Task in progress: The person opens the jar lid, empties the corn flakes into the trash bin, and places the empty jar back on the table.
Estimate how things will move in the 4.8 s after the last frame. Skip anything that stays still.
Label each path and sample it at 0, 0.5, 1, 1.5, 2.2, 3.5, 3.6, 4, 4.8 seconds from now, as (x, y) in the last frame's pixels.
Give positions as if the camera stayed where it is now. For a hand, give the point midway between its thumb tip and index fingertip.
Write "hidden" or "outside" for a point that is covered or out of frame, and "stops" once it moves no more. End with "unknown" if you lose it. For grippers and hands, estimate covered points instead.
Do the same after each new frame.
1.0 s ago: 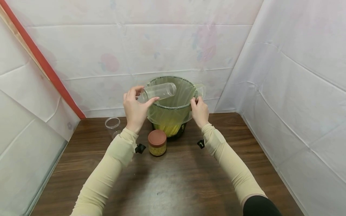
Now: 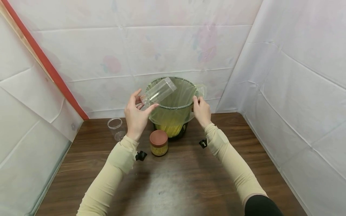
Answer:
tall clear plastic jar: (158, 92) (151, 94) (144, 97) (142, 101) (139, 106) (134, 118) (133, 119) (132, 124) (125, 131)
left hand: (145, 97) (142, 100) (139, 104) (137, 106) (136, 111) (131, 122) (131, 123) (130, 128) (122, 135)
right hand: (191, 101) (192, 101) (192, 104) (190, 109) (187, 118) (186, 132) (186, 133) (187, 135) (194, 139)

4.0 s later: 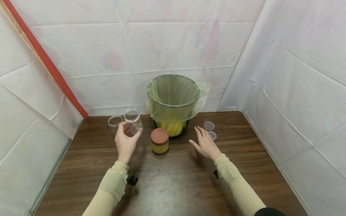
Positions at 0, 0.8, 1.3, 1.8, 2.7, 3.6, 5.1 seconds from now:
tall clear plastic jar: (133, 122) (126, 129) (122, 131) (119, 132) (116, 135) stops
left hand: (131, 126) (122, 133) (117, 136) (115, 137) (111, 139) (111, 141) (112, 134)
right hand: (188, 134) (195, 138) (199, 140) (202, 140) (206, 141) (207, 142) (187, 139)

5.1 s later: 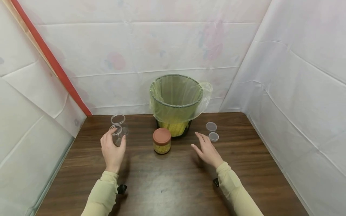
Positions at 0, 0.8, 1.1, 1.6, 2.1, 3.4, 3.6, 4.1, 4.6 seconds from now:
wide glass jar of corn flakes: (162, 145) (162, 145) (162, 145) (162, 145) (161, 145) (162, 143) (163, 142) (165, 140) (167, 137)
reddish-brown round jar lid: (162, 136) (162, 136) (162, 136) (162, 136) (160, 136) (163, 135) (164, 136) (168, 134) (173, 131)
left hand: (115, 133) (127, 135) (129, 137) (130, 137) (130, 137) (135, 137) (137, 137) (143, 137) (151, 139)
right hand: (190, 139) (171, 137) (165, 137) (158, 137) (155, 137) (156, 136) (157, 136) (161, 135) (166, 131)

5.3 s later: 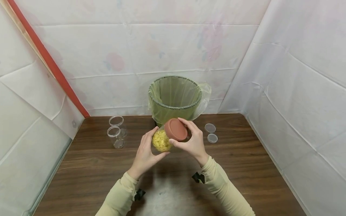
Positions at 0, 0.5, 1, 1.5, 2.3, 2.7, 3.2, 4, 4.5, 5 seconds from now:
wide glass jar of corn flakes: (165, 137) (165, 139) (166, 139) (165, 139) (165, 141) (165, 142) (166, 144) (168, 142) (166, 142) (166, 145)
reddish-brown round jar lid: (177, 130) (176, 130) (176, 130) (175, 130) (177, 132) (177, 134) (179, 136) (180, 135) (178, 135) (179, 137)
left hand: (158, 141) (160, 142) (160, 141) (158, 141) (160, 143) (160, 144) (161, 145) (162, 143) (161, 144) (163, 147)

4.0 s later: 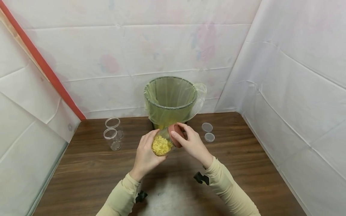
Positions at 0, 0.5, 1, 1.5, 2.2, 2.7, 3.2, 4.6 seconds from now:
right hand: (170, 128) (165, 131) (164, 135) (167, 125) (165, 129) (165, 133) (168, 124) (171, 127)

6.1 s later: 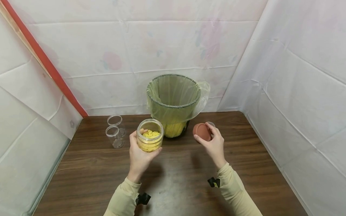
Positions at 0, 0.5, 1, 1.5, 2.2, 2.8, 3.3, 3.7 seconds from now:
wide glass jar of corn flakes: (150, 136) (146, 137) (139, 136) (134, 136) stops
reddish-brown round jar lid: (202, 132) (207, 136) (211, 139) (213, 141) stops
left hand: (147, 140) (143, 141) (137, 141) (132, 140) stops
right hand: (196, 130) (201, 133) (205, 138) (207, 140) (210, 142) stops

